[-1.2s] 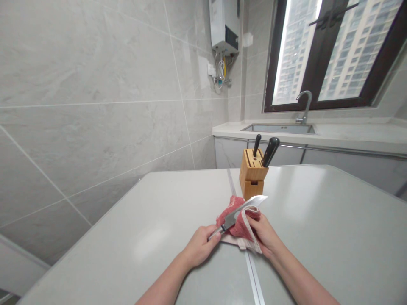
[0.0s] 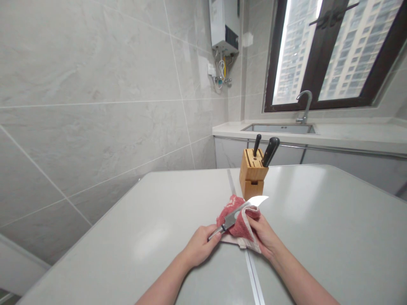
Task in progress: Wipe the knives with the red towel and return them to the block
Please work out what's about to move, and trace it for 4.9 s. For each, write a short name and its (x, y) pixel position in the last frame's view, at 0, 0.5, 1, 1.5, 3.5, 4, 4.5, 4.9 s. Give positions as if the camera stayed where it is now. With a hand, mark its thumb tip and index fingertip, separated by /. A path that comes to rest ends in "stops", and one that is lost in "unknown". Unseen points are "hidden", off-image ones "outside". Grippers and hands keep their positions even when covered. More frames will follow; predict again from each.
large knife with steel and black handle: (236, 216) (235, 216) (236, 215) (238, 219) (233, 209) (239, 217) (240, 218) (232, 208)
left hand: (222, 232)/(222, 242) (223, 233)/(222, 242) (223, 233)/(223, 240) (221, 237)/(220, 234) (216, 226)/(216, 228) (221, 232)/(221, 231) (223, 234)/(222, 230) (216, 225)/(217, 222)
right hand: (243, 214)/(241, 208) (242, 213)/(241, 207) (242, 213)/(240, 208) (236, 220)/(234, 216) unknown

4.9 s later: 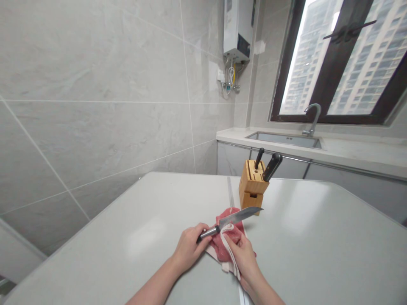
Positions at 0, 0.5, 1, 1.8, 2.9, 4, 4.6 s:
large knife with steel and black handle: (228, 222) (234, 233) (235, 235) (221, 216) (231, 232) stops
left hand: (211, 238)/(212, 234) (215, 246)/(216, 242) (219, 252)/(222, 247) (207, 236)/(206, 245) (215, 248)/(218, 247) (212, 242)/(210, 255) (210, 237)/(202, 252)
right hand: (224, 233)/(225, 225) (226, 234)/(225, 231) (228, 234)/(225, 230) (226, 233)/(223, 229) (224, 234)/(222, 232) (233, 231)/(227, 225) (232, 233)/(227, 227)

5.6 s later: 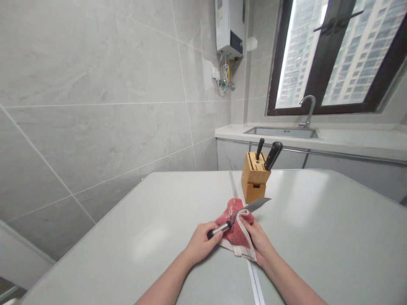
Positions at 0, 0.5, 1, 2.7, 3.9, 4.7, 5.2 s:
large knife with steel and black handle: (238, 217) (238, 216) (233, 205) hidden (245, 212) (242, 215) (241, 215)
left hand: (222, 231)/(222, 237) (223, 231)/(223, 239) (222, 230)/(227, 219) unknown
right hand: (239, 217)/(237, 213) (240, 217)/(238, 212) (239, 218)/(233, 208) (239, 218)/(235, 214) (228, 229)/(228, 219) (241, 215)/(237, 214) unknown

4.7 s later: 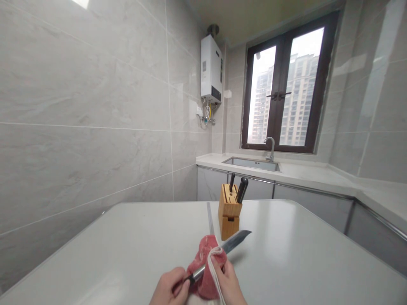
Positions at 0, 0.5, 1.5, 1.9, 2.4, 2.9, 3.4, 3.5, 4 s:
large knife with steel and black handle: (215, 257) (214, 257) (214, 260) (215, 258) (214, 260) (212, 254) (201, 249) (197, 249) (188, 259)
red towel with white trim: (209, 271) (208, 271) (208, 272) (211, 274) (208, 273) (206, 271) (202, 277) (201, 278) (197, 282)
left hand: (189, 280)/(182, 294) (192, 282)/(188, 295) (188, 275)/(182, 294) (185, 273)/(180, 289) (194, 286)/(190, 295) outside/(192, 302) (189, 281)/(183, 287) (186, 269)/(187, 269) (193, 283)/(196, 283)

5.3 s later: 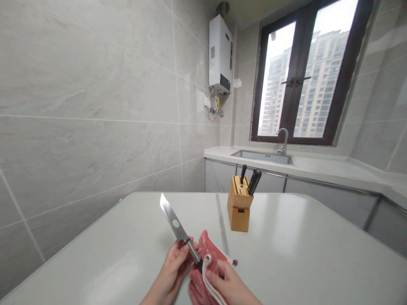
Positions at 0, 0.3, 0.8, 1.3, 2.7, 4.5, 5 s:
large knife with steel and black handle: (182, 235) (189, 237) (194, 241) (199, 244) (232, 182) hidden (238, 184)
red towel with white trim: (209, 269) (209, 270) (209, 268) (210, 269) (216, 277) (222, 284) (220, 283)
small black-handled paring knife: (242, 180) (242, 180) (242, 180) (242, 180) (242, 180) (248, 176) (243, 167)
left hand: (188, 245)/(191, 239) (194, 248)/(196, 243) (201, 256)/(205, 247) (201, 257)/(203, 257) (231, 180)/(225, 182) (250, 177)/(253, 168) (248, 160)/(250, 153)
right hand: (205, 271)/(200, 269) (207, 270)/(199, 269) (204, 287)/(203, 274) (205, 279)/(202, 270) (214, 270)/(208, 264) (217, 273)/(211, 268) (216, 272)/(210, 268)

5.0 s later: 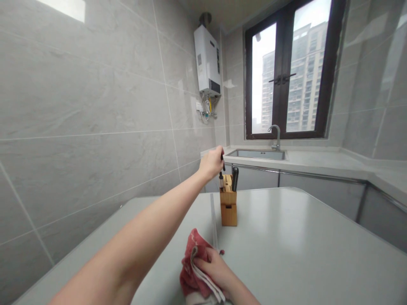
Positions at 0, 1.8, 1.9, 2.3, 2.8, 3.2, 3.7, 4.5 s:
red towel with white trim: (198, 269) hidden (204, 255) (202, 256) (205, 254) (207, 252) (209, 251) (206, 253)
small black-handled paring knife: (224, 167) (205, 237) (207, 238) (207, 247) (206, 243) (194, 240) (186, 239) (204, 238)
left hand: (221, 160)/(223, 154) (189, 259)/(190, 256) (189, 259)/(191, 257) (191, 261)/(192, 247) (185, 247)/(188, 242) (172, 237)/(173, 234) (162, 235)/(164, 234) (186, 249)/(184, 247)

